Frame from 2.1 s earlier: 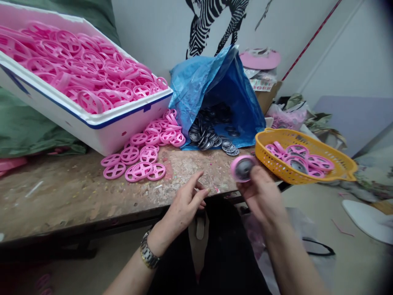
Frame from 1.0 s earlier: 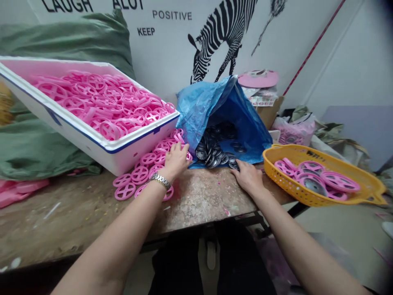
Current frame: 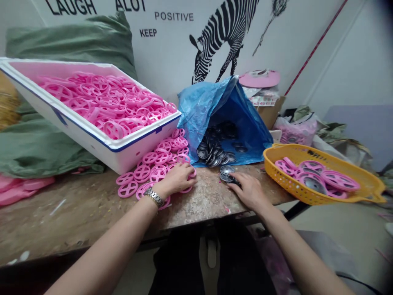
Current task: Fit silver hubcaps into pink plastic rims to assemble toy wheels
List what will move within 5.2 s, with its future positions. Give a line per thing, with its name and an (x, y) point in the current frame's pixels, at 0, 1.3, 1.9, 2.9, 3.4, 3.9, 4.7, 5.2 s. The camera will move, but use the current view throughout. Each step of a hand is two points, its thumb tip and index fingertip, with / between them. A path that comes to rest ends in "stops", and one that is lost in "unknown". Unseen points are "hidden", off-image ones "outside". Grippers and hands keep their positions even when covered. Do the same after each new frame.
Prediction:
pink plastic rim: hidden (208, 198) (210, 200) (224, 213) (227, 215) (225, 215) (224, 229) (298, 174)
silver hubcap: (226, 171) (228, 173) (224, 193) (225, 217) (227, 218) (225, 217) (224, 233) (302, 173)
left hand: (196, 181)/(193, 178) (213, 206)/(213, 191) (216, 209)/(212, 189) (226, 214)/(226, 208) (227, 223)/(229, 210) (223, 214)/(226, 209) (224, 215)/(221, 231) (223, 211)/(223, 206)
right hand: (229, 183)/(228, 175) (225, 175)/(229, 167) (225, 187)/(228, 191) (228, 208)/(227, 202) (229, 217)/(228, 212) (226, 215)/(226, 213) (226, 218)/(224, 227) (308, 181)/(295, 174)

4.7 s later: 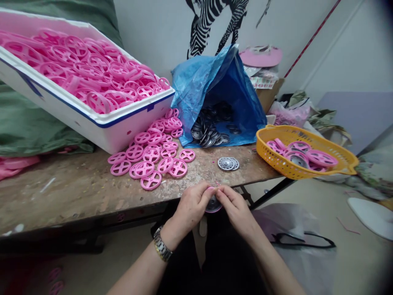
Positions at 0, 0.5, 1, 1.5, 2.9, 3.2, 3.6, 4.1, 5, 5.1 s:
pink plastic rim: (213, 199) (286, 148) (325, 161) stops
silver hubcap: (213, 202) (290, 147) (326, 159) stops
pink plastic rim: (178, 168) (178, 168) (180, 168) (184, 167) (212, 189) (214, 190) (216, 195) (213, 193) (364, 133) (354, 158)
silver hubcap: (227, 163) (227, 163) (225, 164) (223, 160) (213, 191) (215, 193) (216, 197) (214, 195) (368, 137) (357, 161)
left hand: (214, 187)/(211, 201) (213, 184)/(214, 180) (185, 174)/(184, 155) (189, 170)/(188, 150) (212, 187)/(213, 189) (214, 189)/(216, 191) (214, 191)/(219, 193) (216, 196)/(217, 189) (197, 161)/(193, 152) (196, 160)/(191, 152)
right hand: (216, 190)/(214, 198) (293, 153)/(283, 149) (226, 170)/(223, 158) (228, 160)/(224, 158) (213, 191)/(213, 184) (219, 188)/(212, 184) (217, 192)/(216, 190) (216, 188)/(215, 188) (346, 135)/(318, 133) (297, 141)/(281, 140)

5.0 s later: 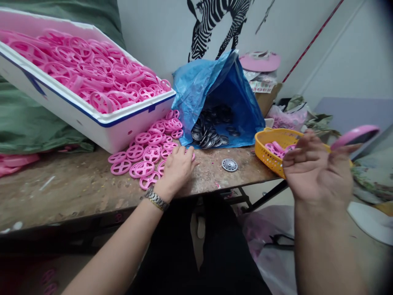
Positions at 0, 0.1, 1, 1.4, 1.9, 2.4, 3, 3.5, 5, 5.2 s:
pink plastic rim: (355, 137) (347, 160) hidden hidden hidden hidden hidden hidden hidden hidden
silver hubcap: (359, 140) (349, 163) hidden hidden hidden hidden hidden hidden hidden hidden
pink plastic rim: (191, 156) (190, 155) (195, 152) (209, 168) (216, 180) (217, 186) (216, 183) (224, 177) hidden hidden
silver hubcap: (230, 165) (230, 165) (234, 160) (224, 165) (217, 181) (217, 190) (216, 184) (225, 177) hidden hidden
pink plastic rim: hidden hidden hidden hidden hidden hidden hidden hidden (189, 168) (196, 175)
left hand: (197, 162)/(193, 153) (196, 160)/(190, 153) (196, 152)/(193, 158) (207, 161)/(205, 168) (212, 175)/(215, 177) (215, 183)/(217, 188) (217, 190)/(219, 178) (215, 184)/(215, 170) (186, 173)/(187, 174) (193, 181)/(195, 182)
right hand: (339, 139)/(313, 136) (293, 144)/(279, 142) (236, 162)/(233, 160) (226, 164)/(227, 165) (218, 180)/(219, 174) (218, 189)/(219, 185) (219, 184)/(219, 179) (230, 176)/(227, 176) (207, 140)/(202, 139) (204, 140)/(201, 140)

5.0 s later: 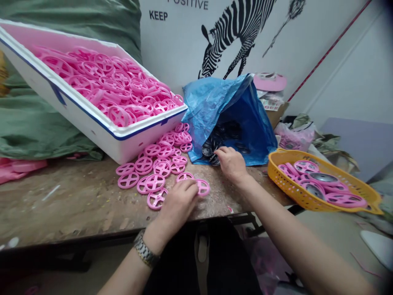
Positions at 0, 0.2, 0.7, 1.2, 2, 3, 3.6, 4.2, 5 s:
pink plastic rim: (201, 187) (209, 195) (208, 195) (211, 193) (222, 197) (229, 212) (231, 209) (367, 193) hidden
silver hubcap: hidden hidden (217, 160) (228, 185) (223, 199) (229, 217) (232, 210) hidden hidden
pink plastic rim: (185, 178) (185, 178) (185, 178) (185, 178) (185, 178) (185, 178) (185, 178) (188, 177) (208, 196)
left hand: (199, 193)/(199, 193) (205, 203)/(207, 203) (212, 205)/(206, 181) (215, 201)/(209, 177) (224, 207)/(216, 183) (227, 207)/(229, 214) (230, 217)/(232, 203) (191, 186)/(189, 180) (211, 206)/(206, 183)
right hand: (219, 157)/(214, 155) (216, 156)/(212, 156) (222, 157)/(222, 161) (232, 181)/(234, 185) (230, 195)/(230, 188) (231, 208)/(228, 210) (230, 212)/(231, 208) (348, 174)/(308, 167) (204, 174)/(207, 172)

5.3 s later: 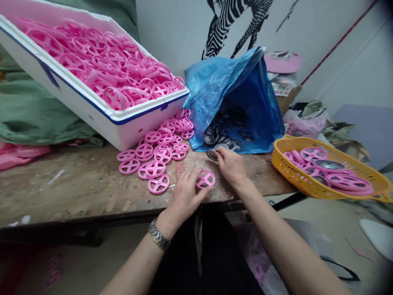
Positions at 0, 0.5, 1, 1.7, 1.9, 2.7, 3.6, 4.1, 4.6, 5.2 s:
pink plastic rim: (205, 179) (209, 176) (224, 191) (225, 192) (227, 192) (229, 190) (390, 190) stops
silver hubcap: (212, 155) (223, 174) (227, 190) (227, 197) (229, 197) (231, 193) hidden hidden hidden hidden
silver hubcap: hidden (223, 150) (223, 150) (223, 150) (223, 150) (223, 150) (223, 150) (220, 149) (223, 154) (233, 177)
left hand: (210, 187)/(204, 170) (203, 169)/(212, 170) (222, 183)/(227, 187) (227, 193)/(230, 193) (227, 194)/(228, 201) (229, 199)/(230, 187) (183, 160)/(183, 159) (209, 186)/(208, 171) (208, 186)/(203, 165) (215, 180)/(204, 166)
right hand: (217, 153)/(213, 154) (230, 170)/(231, 172) (231, 179)/(232, 180) (230, 192)/(227, 189) (231, 194)/(229, 195) (231, 195)/(230, 190) (250, 164)/(248, 161) (219, 151)/(224, 145) (222, 152)/(227, 154) (234, 175)/(236, 179)

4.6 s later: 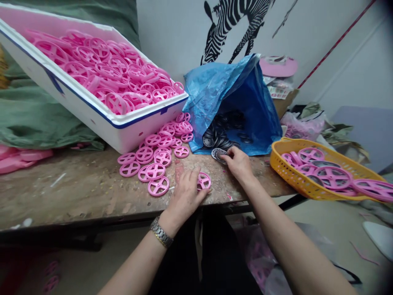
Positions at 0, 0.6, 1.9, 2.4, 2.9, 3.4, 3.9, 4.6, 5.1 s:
pink plastic rim: (203, 181) (210, 181) (224, 200) (229, 192) (277, 171) (365, 172) stops
silver hubcap: (222, 157) (231, 179) (225, 205) (231, 194) (283, 173) hidden hidden hidden hidden
pink plastic rim: (181, 152) (181, 152) (181, 152) (181, 152) (181, 152) (184, 151) (207, 179) (206, 179) (214, 180)
silver hubcap: (216, 153) (216, 153) (216, 153) (216, 153) (216, 153) (216, 153) (217, 153) (223, 158) (231, 177)
left hand: (207, 188)/(202, 167) (214, 182)/(203, 168) (224, 193)/(229, 200) (226, 198)/(228, 190) (216, 180)/(214, 168) (187, 158)/(186, 158) (209, 186)/(204, 171) (209, 185)/(203, 166) (213, 177)/(212, 170)
right hand: (221, 154)/(226, 157) (232, 177)/(235, 181) (222, 200)/(223, 201) (229, 196)/(227, 189) (275, 174)/(277, 168) (264, 159)/(258, 158) (214, 159)/(221, 153) (227, 156)/(226, 158) (238, 174)/(238, 176)

